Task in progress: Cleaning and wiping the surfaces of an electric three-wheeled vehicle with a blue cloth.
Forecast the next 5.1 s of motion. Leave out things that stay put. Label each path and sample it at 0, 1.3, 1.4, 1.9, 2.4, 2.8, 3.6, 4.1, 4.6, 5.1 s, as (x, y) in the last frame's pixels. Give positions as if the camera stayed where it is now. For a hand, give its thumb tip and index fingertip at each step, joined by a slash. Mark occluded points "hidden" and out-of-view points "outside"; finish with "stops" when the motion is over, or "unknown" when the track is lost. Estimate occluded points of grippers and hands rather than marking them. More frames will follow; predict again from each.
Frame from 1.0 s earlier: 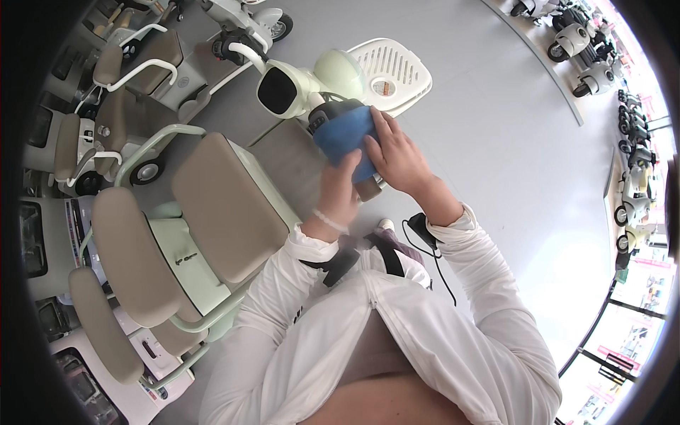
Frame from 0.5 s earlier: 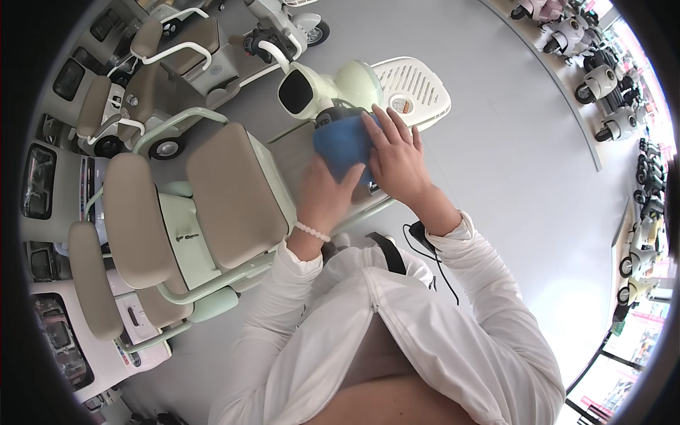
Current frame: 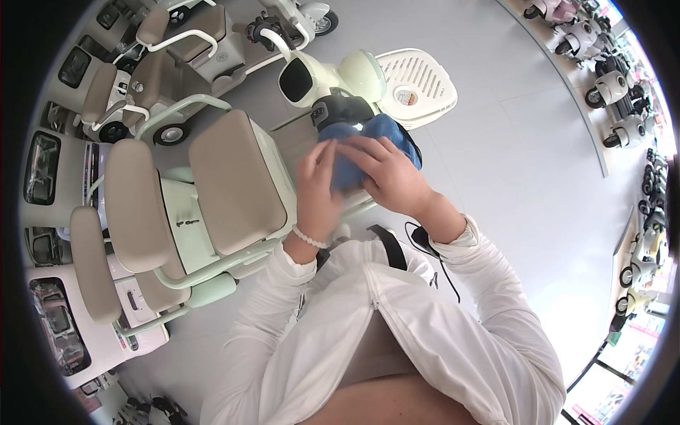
blue cloth: (361, 147) (366, 163) (344, 115) (341, 106) (358, 129) (347, 114) (357, 157) (358, 172) (357, 170) (340, 139)
left hand: (327, 188)/(333, 144) (330, 187)/(353, 175) (308, 154)/(336, 131) (321, 133)/(348, 103) (333, 157)/(352, 123) (317, 141)/(346, 116) (331, 186)/(357, 165) (335, 204)/(360, 187) (332, 204)/(358, 186) (320, 180)/(348, 156)
right hand: (370, 183)/(342, 151) (409, 170)/(375, 150) (393, 135)/(360, 108) (376, 126)/(346, 97) (389, 137)/(364, 103) (398, 129)/(367, 103) (403, 179)/(371, 159) (404, 192)/(377, 172) (400, 191)/(375, 173) (390, 163)/(361, 134)

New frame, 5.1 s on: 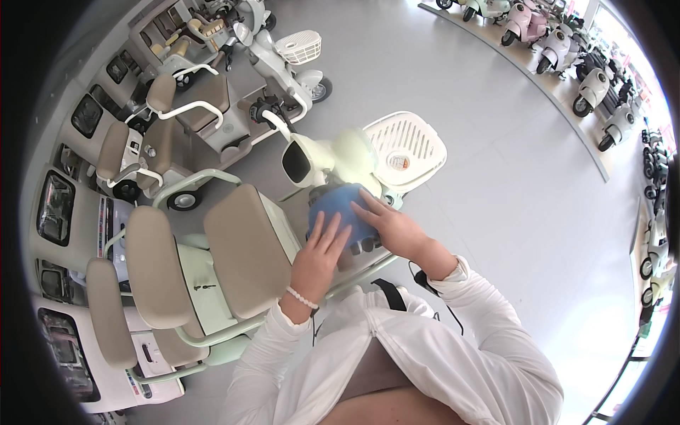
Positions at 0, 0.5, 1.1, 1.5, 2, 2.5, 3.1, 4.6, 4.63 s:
blue cloth: (341, 214) (355, 238) (352, 198) (365, 232) (366, 264) (367, 279) (372, 261) (357, 291) (357, 290)
left hand: (327, 251)/(349, 229) (332, 267)/(354, 251) (328, 214)/(345, 195) (328, 253)/(348, 240) (328, 282)/(345, 270) (339, 288)/(351, 281) (346, 273)/(361, 246) (353, 307)/(347, 290) (355, 310)/(347, 290)
right hand: (388, 230)/(360, 207) (401, 249)/(373, 236) (379, 217)/(361, 192) (416, 243)/(387, 216) (399, 277)/(371, 261) (395, 280)/(379, 269) (400, 257)/(382, 229) (377, 285)/(355, 265) (380, 283)/(360, 264)

